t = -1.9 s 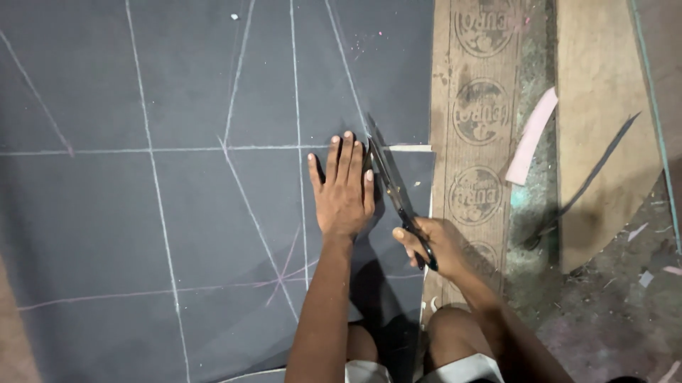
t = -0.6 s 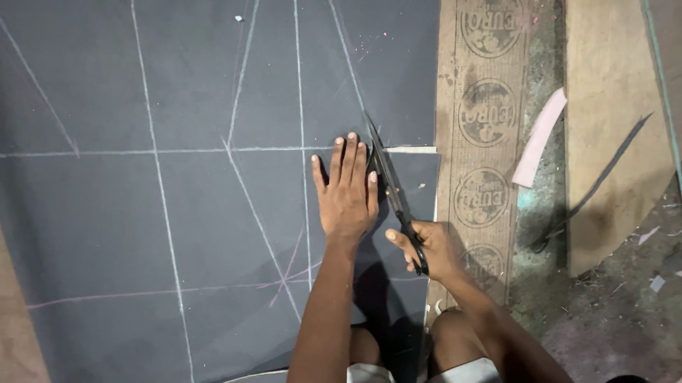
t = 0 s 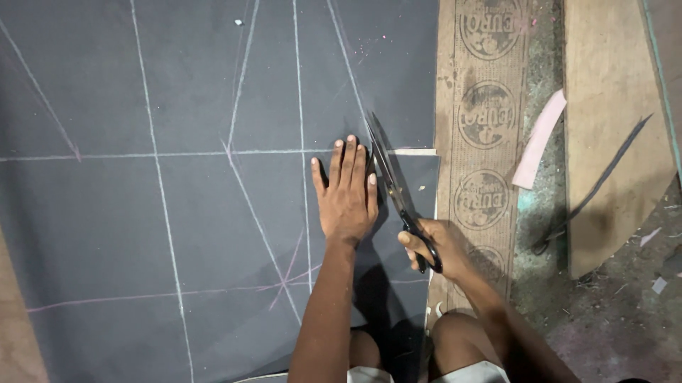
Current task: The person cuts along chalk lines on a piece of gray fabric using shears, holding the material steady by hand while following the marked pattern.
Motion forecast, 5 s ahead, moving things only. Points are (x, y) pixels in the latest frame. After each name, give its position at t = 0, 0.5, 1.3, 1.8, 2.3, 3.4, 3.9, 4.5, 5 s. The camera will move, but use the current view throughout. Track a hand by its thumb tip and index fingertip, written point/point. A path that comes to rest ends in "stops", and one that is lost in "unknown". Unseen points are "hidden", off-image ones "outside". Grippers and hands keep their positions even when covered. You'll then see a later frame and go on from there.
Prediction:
black-handled metal shears: (395, 194) (389, 179) (384, 176) (379, 159) (376, 150) (376, 137) (369, 112) (373, 122) (368, 91)
left hand: (370, 177)/(361, 147) (371, 177)/(360, 148) (371, 177)/(361, 148) (368, 178)/(360, 149) (369, 181)/(358, 149) (361, 170)/(348, 141) (341, 117)/(296, 98) (337, 123)/(300, 107) (339, 125)/(303, 109)
right hand: (400, 235)/(410, 246) (382, 217)/(401, 234) (376, 215)/(393, 232) (372, 194)/(383, 215) (366, 182)/(379, 204) (366, 172)/(382, 195) (361, 155)/(378, 173) (364, 160)/(375, 174) (363, 134)/(376, 147)

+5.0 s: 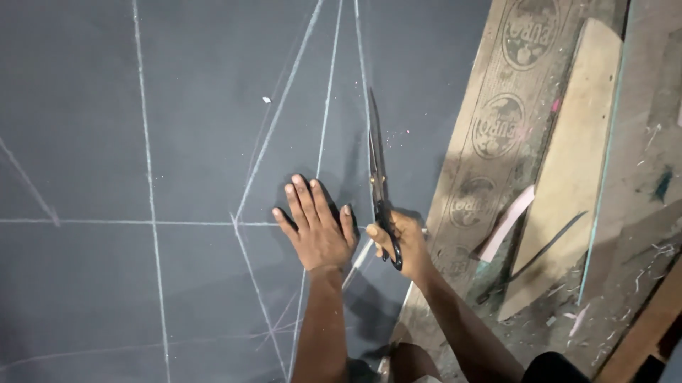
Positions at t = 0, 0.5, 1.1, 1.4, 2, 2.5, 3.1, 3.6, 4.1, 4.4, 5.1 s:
black-handled metal shears: (377, 180) (377, 178) (378, 146) (377, 144) (375, 142) (373, 112) (370, 108) (368, 82) (369, 83) (366, 82) (368, 54)
right hand: (368, 227)/(376, 235) (364, 220)/(371, 234) (367, 192)/(375, 206) (366, 186)/(372, 202) (363, 186)/(373, 202) (362, 156)/(367, 174) (360, 151)/(365, 169) (361, 128)/(366, 150) (362, 128)/(368, 152) (355, 129)/(364, 152) (361, 99)/(369, 127)

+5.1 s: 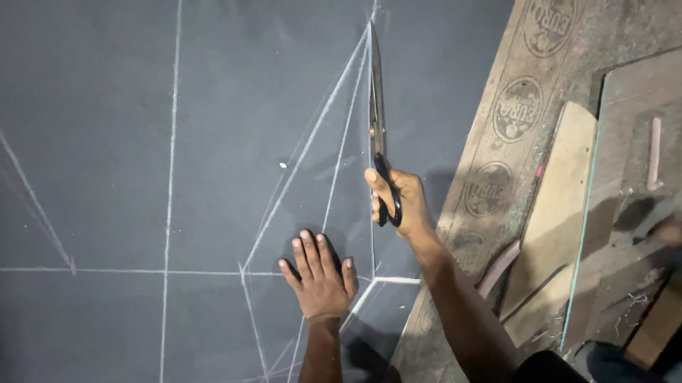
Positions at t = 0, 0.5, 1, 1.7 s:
black-handled metal shears: (377, 132) (377, 131) (375, 133) (363, 128)
right hand: (369, 171)/(374, 193) (363, 173)/(371, 195) (365, 173)/(371, 193) (350, 167)/(349, 189)

